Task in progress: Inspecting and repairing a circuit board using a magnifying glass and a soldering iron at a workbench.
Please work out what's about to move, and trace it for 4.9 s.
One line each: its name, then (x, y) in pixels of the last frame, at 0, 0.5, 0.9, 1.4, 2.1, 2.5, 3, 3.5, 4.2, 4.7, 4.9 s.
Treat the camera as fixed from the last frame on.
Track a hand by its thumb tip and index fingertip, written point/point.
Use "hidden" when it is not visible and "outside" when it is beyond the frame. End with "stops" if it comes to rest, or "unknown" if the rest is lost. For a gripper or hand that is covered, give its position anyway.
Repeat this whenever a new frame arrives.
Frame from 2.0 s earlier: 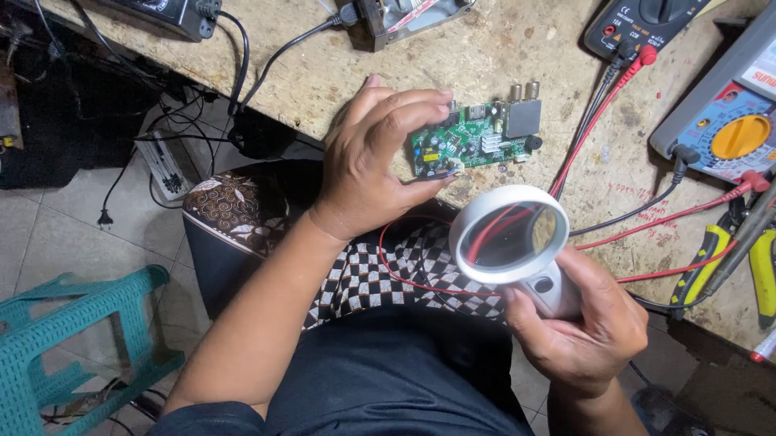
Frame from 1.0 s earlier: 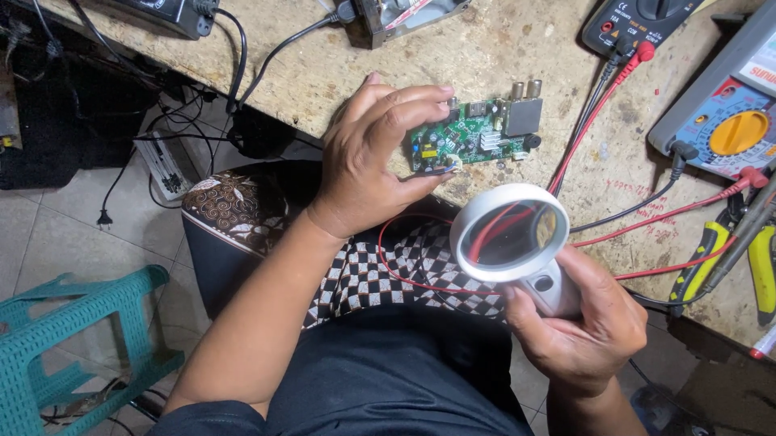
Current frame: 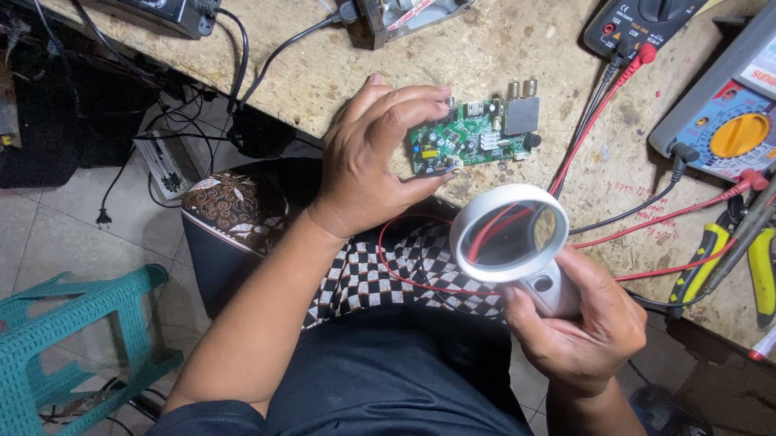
white magnifying glass: (521, 252) (523, 252) (525, 252) (524, 250) (522, 252) (524, 251) (524, 249) (522, 249) (607, 179) (602, 189) (602, 189)
left hand: (458, 167)/(440, 114) (453, 168)/(434, 106) (455, 167)/(441, 115) (460, 165)/(443, 116) (458, 164)/(441, 116) (458, 168)/(440, 110) (456, 166)/(439, 111) (457, 168)/(435, 110) (453, 168)/(432, 89) (423, 92)/(392, 63) (404, 76)/(376, 64)
right hand: (507, 283)/(555, 247) (507, 282)/(556, 247) (508, 283)/(560, 250) (510, 284)/(561, 248) (507, 282)/(557, 248) (508, 284)/(558, 247) (510, 283)/(558, 246) (507, 280)/(555, 245) (593, 208)/(649, 179) outside outside

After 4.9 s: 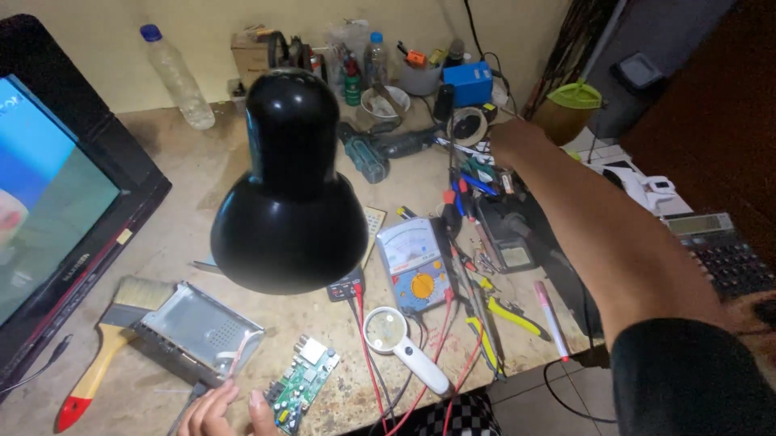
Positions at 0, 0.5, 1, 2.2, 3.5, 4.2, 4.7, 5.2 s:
flux syringe with orange cap: hidden hidden (451, 185) (366, 368) (356, 368) hidden hidden (350, 378)
left hand: (250, 389)/(231, 395) (250, 391)/(239, 394) (255, 397)/(247, 398) (376, 381)/(367, 364) (364, 382)/(358, 362) unknown
right hand: (508, 162)/(509, 165) (501, 170)/(507, 165) (466, 171)/(463, 166) (487, 334)/(492, 317) (485, 318)/(490, 307) (484, 319)/(487, 311) (491, 331)/(486, 314) (503, 317)/(497, 309)

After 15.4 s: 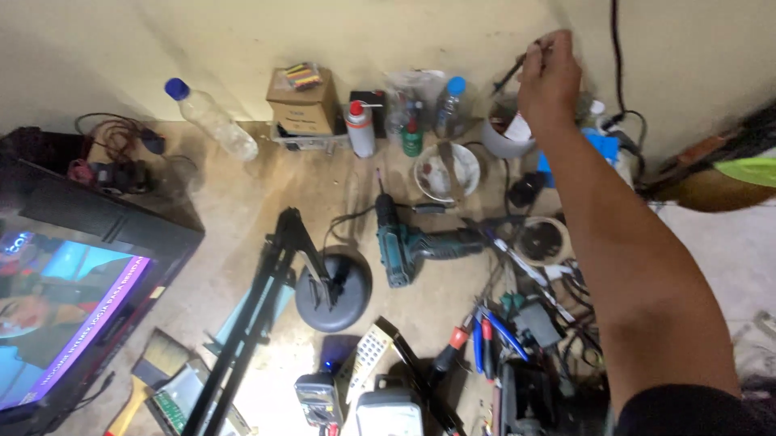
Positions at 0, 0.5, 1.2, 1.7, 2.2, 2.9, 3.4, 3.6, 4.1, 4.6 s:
flux syringe with orange cap: hidden hidden outside outside outside outside outside outside (262, 420) (270, 410)
metal tweezers: (514, 68) (479, 281) outside outside outside outside outside outside outside outside
right hand: (534, 50)/(539, 52) (563, 187)/(555, 174) outside outside outside outside outside outside outside outside

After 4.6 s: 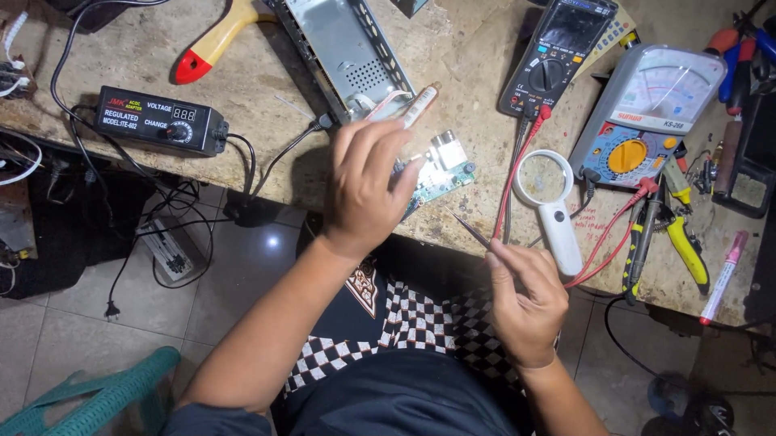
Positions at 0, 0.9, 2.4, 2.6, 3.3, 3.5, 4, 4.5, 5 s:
green circuit board: (436, 172) (427, 180) (425, 178) (422, 178) (414, 182) stops
white magnifying glass: (552, 206) (552, 206) (552, 206) (552, 206) (552, 206) (552, 206) (552, 206) (552, 209) (531, 181)
metal tweezers: (483, 240) (459, 230) (474, 233) (483, 207) (455, 92) (422, 52) (401, 47) (417, 47) (417, 47)
left hand: (423, 154)/(411, 131) (409, 212)/(386, 175) (406, 215)/(380, 177) (407, 215)/(381, 177) (390, 191)/(361, 155) (368, 142)/(352, 117) (350, 141)/(344, 132) (591, 273)/(557, 207) (537, 224)/(524, 197)
right hand: (492, 257)/(493, 245) (471, 250)/(475, 243) (484, 251)/(484, 242) (501, 227)/(500, 216) (472, 99)/(471, 92) (437, 58)/(438, 51) (440, 82)/(437, 59) (736, 247)/(747, 234) outside

